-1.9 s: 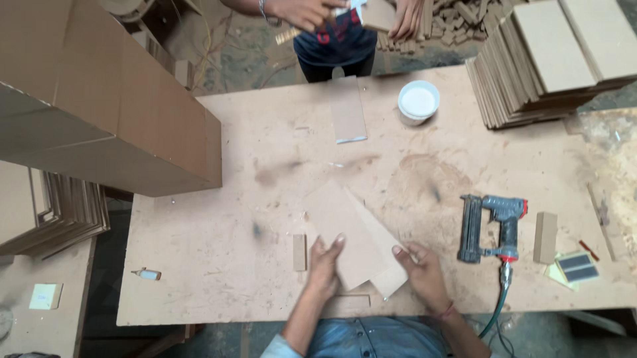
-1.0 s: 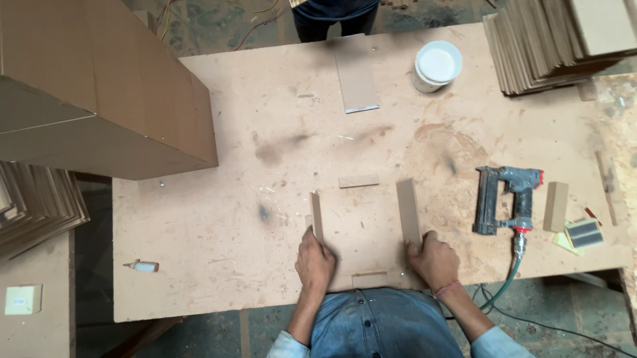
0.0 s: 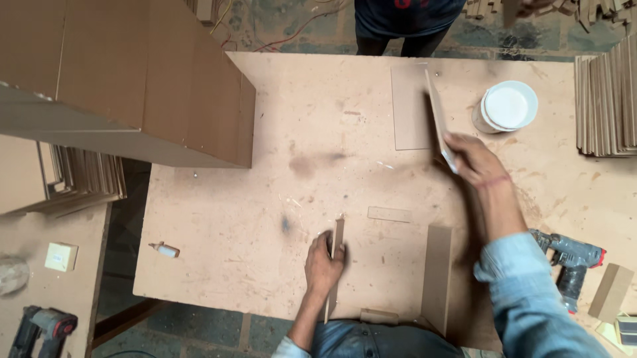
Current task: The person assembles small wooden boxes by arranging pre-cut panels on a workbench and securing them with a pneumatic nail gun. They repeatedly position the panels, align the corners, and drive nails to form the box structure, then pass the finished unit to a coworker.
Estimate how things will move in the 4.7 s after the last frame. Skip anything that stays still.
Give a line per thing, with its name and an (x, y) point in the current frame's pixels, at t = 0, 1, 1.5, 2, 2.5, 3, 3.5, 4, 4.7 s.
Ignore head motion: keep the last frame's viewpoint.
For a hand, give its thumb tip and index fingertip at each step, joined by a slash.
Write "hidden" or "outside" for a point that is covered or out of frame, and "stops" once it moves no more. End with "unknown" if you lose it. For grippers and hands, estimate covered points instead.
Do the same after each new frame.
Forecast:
wooden side panel: (335, 264) (329, 272) (332, 271) (337, 270) (338, 274) (335, 269) (343, 274) stops
wooden side panel: (436, 277) (436, 277) (432, 282) (438, 286) (436, 289) (435, 286) (431, 295) stops
wooden panel with glued ends: (439, 121) (376, 222) (389, 222) (392, 223) (391, 226) (391, 221) (391, 236) stops
wooden panel with glued ends: (410, 107) (410, 107) (410, 107) (410, 107) (410, 107) (410, 107) (406, 114) (457, 157) outside
left hand: (340, 248)/(326, 232) (333, 247)/(332, 216) (333, 244)/(336, 212) (341, 237)/(345, 206) (342, 242)/(342, 210) (343, 237)/(342, 207) (308, 272)/(293, 258) (283, 284)/(277, 266) (294, 350)/(319, 311)
right hand: (445, 135)/(438, 136) (410, 241)/(404, 229) (431, 243)/(449, 216) (441, 259)/(446, 226) (442, 260)/(451, 229) (440, 253)/(451, 226) (396, 148)/(431, 122) (483, 188)/(468, 169) outside

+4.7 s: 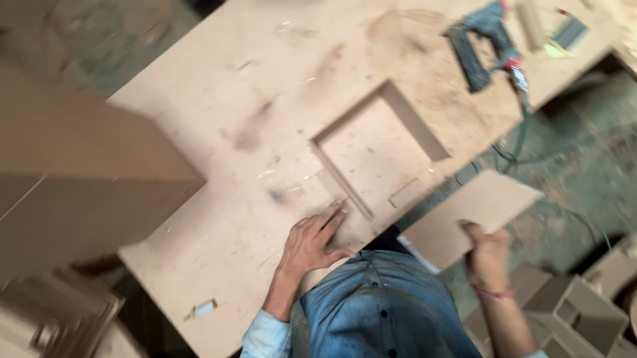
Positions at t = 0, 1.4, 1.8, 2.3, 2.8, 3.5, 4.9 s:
wooden side panel: (341, 180) (338, 199) (339, 197) (336, 198) (365, 193) stops
wooden panel with glued ends: (470, 220) (408, 231) (404, 228) (401, 216) (434, 222) (404, 217) (414, 215)
grey and red pneumatic nail gun: (483, 42) (483, 42) (483, 42) (483, 42) (483, 42) (483, 42) (500, 82)
left hand: (352, 255)/(343, 211) (360, 256)/(356, 232) (361, 254)/(356, 232) (361, 246)/(355, 231) (467, 228)/(447, 204) (476, 184)/(455, 196) (476, 184)/(475, 161)
right hand: (464, 224)/(463, 218) (411, 222)/(406, 229) (404, 221)/(404, 230) (399, 204)/(400, 209) (483, 196)/(483, 188) (468, 185)/(467, 184) (513, 90)/(531, 76)

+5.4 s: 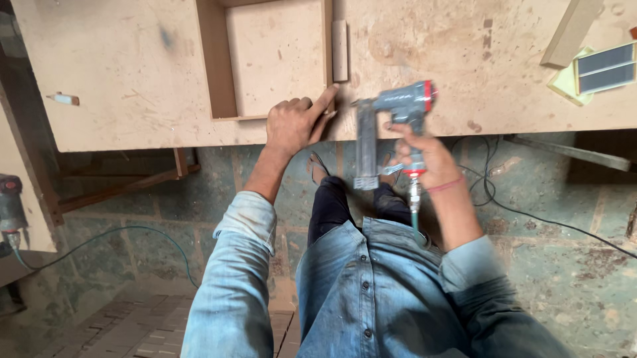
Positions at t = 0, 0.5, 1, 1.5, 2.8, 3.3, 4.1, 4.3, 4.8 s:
grey and red pneumatic nail gun: (392, 126) (380, 137) (377, 135) (375, 135) (385, 135) (368, 159) (364, 153) stops
left hand: (330, 112)/(334, 83) (329, 112)/(333, 83) (328, 113)/(332, 81) (329, 108)/(331, 78) (320, 103)/(325, 74) (347, 161)/(341, 159) (341, 153)/(334, 143) (341, 152)/(332, 142) (336, 153)/(326, 140)
right hand: (404, 132)/(387, 125) (382, 149)/(375, 140) (378, 153)/(371, 140) (378, 156)/(370, 141) (390, 161)/(380, 140) (360, 199)/(365, 157) (356, 193)/(361, 154) stops

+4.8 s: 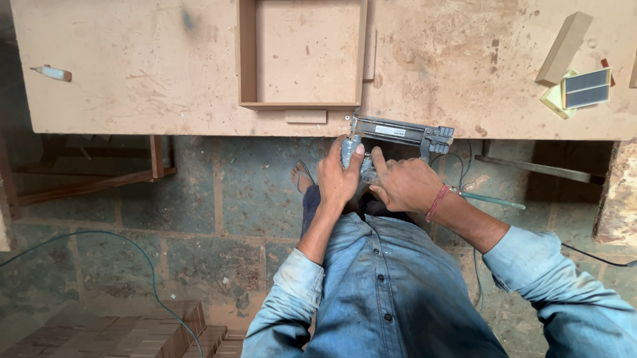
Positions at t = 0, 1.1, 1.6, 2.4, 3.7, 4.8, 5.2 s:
wooden side panel: (362, 48) (362, 48) (369, 11) outside outside outside outside
grey and red pneumatic nail gun: (384, 147) (449, 82) outside (407, 17) stops
left hand: (361, 146)/(346, 136) (366, 42)/(358, 38) outside outside outside outside outside
right hand: (374, 189)/(380, 148) (443, 111)/(471, 72) outside/(414, 2) (409, 20)/(408, 24) (403, 24)/(403, 22) (408, 21)/(405, 22) (411, 22)/(405, 24)

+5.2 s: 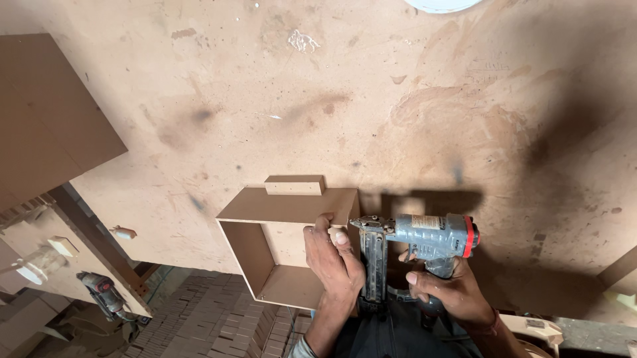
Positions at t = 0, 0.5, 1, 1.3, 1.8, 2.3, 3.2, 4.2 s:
wooden side panel: (248, 257) (248, 257) (248, 257) (248, 257) (248, 257) (248, 257) (248, 257) (248, 243)
wooden side panel: (352, 254) (354, 248) (345, 238) (345, 239) (346, 236) (347, 236) (350, 236) (335, 243)
wooden panel with glued ends: (289, 206) (286, 204) (288, 202) (290, 201) (292, 199) (294, 200) (300, 200) (270, 199)
grey and red pneumatic nail gun: (412, 251) (419, 247) (402, 155) (375, 148) (376, 143) (387, 151) (394, 163) (458, 133)
left hand: (340, 231)/(330, 214) (334, 227)/(329, 211) (358, 227)/(307, 208) (360, 229)/(311, 209) (361, 228)/(312, 207) (361, 227)/(315, 208) (364, 228)/(318, 207) (243, 216)/(225, 186)
right hand: (411, 277)/(408, 261) (415, 272)/(413, 258) (411, 168)/(416, 165) (388, 156)/(388, 155) (391, 153)/(389, 153) (402, 162)/(397, 164) (416, 170)/(412, 174) (485, 151)/(462, 140)

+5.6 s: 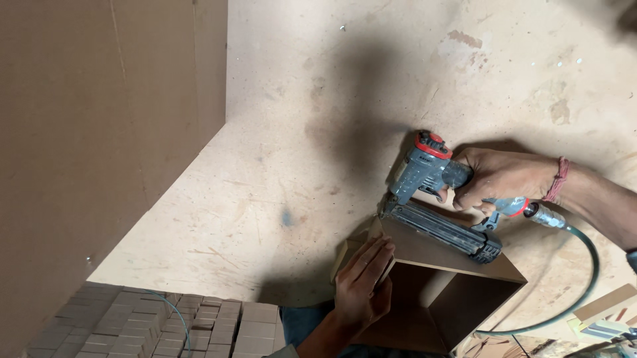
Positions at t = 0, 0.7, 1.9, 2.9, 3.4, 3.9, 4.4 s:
wooden side panel: (356, 288) (358, 289) (363, 306) stops
wooden panel with glued ends: (443, 253) (447, 259) (456, 306) stops
grey and red pneumatic nail gun: (442, 194) (463, 214) (428, 240) (329, 242) (330, 241) (330, 244) (332, 253)
left hand: (381, 271)/(390, 243) (387, 269)/(397, 256) (338, 274)/(322, 250) (302, 204)/(329, 202) (303, 205)/(329, 202) (303, 205)/(330, 205) (304, 207)/(331, 219)
right hand: (461, 209)/(446, 198) (486, 236)/(475, 219) (426, 277)/(433, 222) (289, 266)/(339, 243) (290, 267)/(340, 245) (289, 269)/(341, 249) (289, 277)/(344, 259)

